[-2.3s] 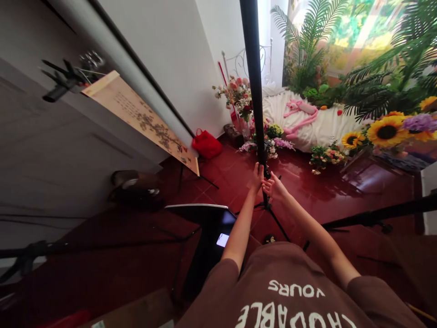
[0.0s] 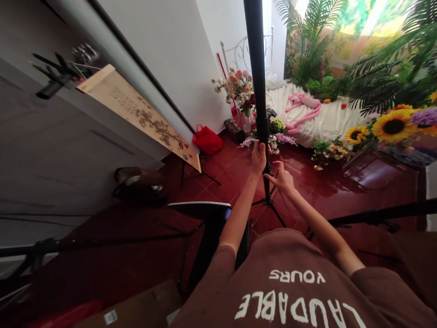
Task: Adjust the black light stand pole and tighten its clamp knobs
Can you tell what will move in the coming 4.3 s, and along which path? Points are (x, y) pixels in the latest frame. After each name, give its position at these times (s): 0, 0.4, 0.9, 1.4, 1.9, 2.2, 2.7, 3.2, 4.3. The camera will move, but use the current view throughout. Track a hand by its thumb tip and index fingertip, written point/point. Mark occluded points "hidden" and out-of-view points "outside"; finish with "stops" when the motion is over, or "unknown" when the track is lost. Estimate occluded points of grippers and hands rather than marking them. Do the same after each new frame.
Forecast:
black light stand: (262, 132) (264, 133) (265, 137) (263, 143) stops
black light stand: (379, 215) (379, 215) (379, 215) (379, 215) (379, 215) outside (435, 200) outside outside
left hand: (262, 141)/(267, 145) (261, 142)/(268, 146) (262, 159)/(265, 155) (290, 189)/(289, 187) (362, 204)/(364, 203) (392, 217)/(390, 216) (392, 216)/(387, 217) (391, 220)/(387, 213) (379, 221)/(384, 212)
right hand: (266, 174)/(273, 164) (270, 169)/(273, 165) (278, 178)/(279, 176) (344, 214)/(344, 212) (403, 236)/(391, 231) (393, 231)/(394, 225) (395, 230)/(400, 225) outside (401, 203)/(416, 199)

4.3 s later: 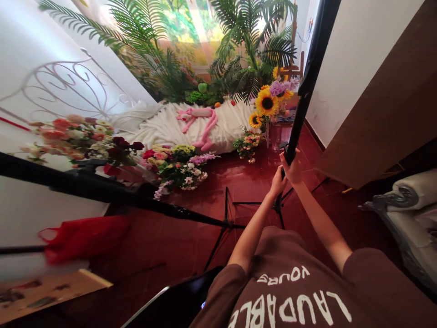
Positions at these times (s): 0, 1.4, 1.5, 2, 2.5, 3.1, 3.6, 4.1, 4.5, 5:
black light stand: (130, 199) (130, 199) (130, 199) (130, 199) (125, 192) (125, 193) (126, 191) (120, 193) (114, 194) (120, 195)
black light stand: (294, 138) (291, 146) (292, 149) (289, 166) stops
left hand: (288, 174)/(287, 166) (282, 181)/(281, 177) (271, 191)/(271, 190) (167, 233)/(174, 230) (154, 211)/(168, 205) stops
right hand: (282, 157)/(288, 147) (300, 168)/(299, 169) (298, 172)/(296, 176) (254, 198)/(256, 199) (181, 217)/(187, 220) (180, 216)/(185, 215) (180, 218)/(184, 215) (102, 218)/(76, 179) (66, 199)/(55, 171) (75, 200)/(61, 173)

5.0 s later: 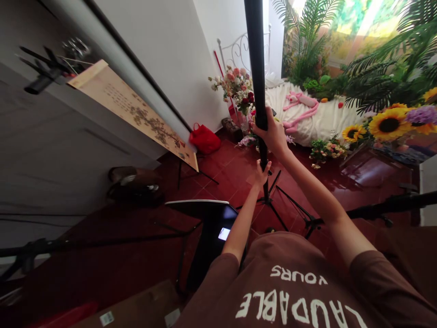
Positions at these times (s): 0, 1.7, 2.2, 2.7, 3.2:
right hand: (253, 125)/(258, 107) (259, 134)/(264, 119) (251, 129)/(256, 117) (252, 129)/(258, 117) (270, 160)/(273, 162)

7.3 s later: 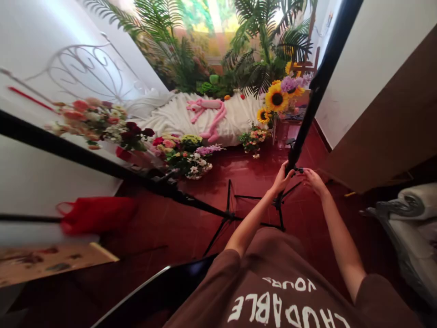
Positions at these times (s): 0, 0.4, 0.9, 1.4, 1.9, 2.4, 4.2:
black light stand: (299, 143) (300, 142) (299, 142) (300, 141) (301, 137) (299, 141) (295, 164)
left hand: (292, 170)/(289, 162) (295, 168)/(292, 165) (295, 168)/(292, 165) (294, 169)/(290, 162) (293, 167)/(291, 166) (293, 167)/(293, 166) (236, 201)/(238, 205)
right hand: (304, 170)/(302, 172) (300, 172)/(302, 169) (302, 173)/(300, 176) (285, 153)/(287, 162) (287, 130)/(292, 140) (297, 167)/(296, 158) (288, 190)/(292, 188)

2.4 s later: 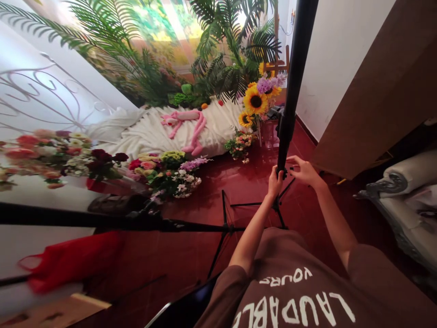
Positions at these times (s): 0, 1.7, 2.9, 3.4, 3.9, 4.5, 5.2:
black light stand: (123, 222) (123, 222) (113, 216) (114, 217) (103, 216) (75, 225) (86, 221)
black light stand: (284, 143) (283, 167) stops
left hand: (282, 170)/(282, 168) (232, 215)/(234, 218) (158, 227)/(165, 218) (159, 225)/(166, 217) (150, 227)/(154, 221) (90, 228)/(110, 217) (115, 226)/(129, 217)
right hand: (286, 170)/(284, 161) (282, 193)/(286, 190) (170, 227)/(188, 227) (178, 234)/(185, 228) (187, 232)/(182, 227) (183, 244)/(172, 231) (171, 234)/(181, 230)

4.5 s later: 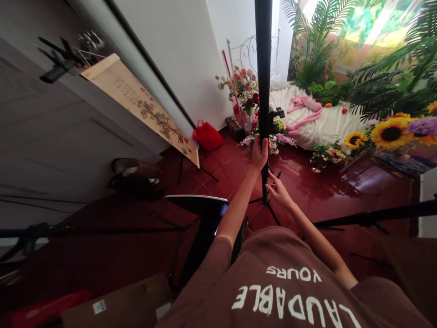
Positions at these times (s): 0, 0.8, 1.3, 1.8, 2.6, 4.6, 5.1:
black light stand: (264, 132) (264, 133) (264, 135) (265, 139) (265, 145) stops
black light stand: (372, 217) (372, 217) (372, 217) (372, 217) (372, 217) (416, 203) (414, 201)
right hand: (267, 184)/(267, 172) (267, 173)/(269, 176) (267, 169)/(268, 179) (280, 193)/(277, 198) (367, 235)/(360, 233) outside (395, 202)/(412, 198)

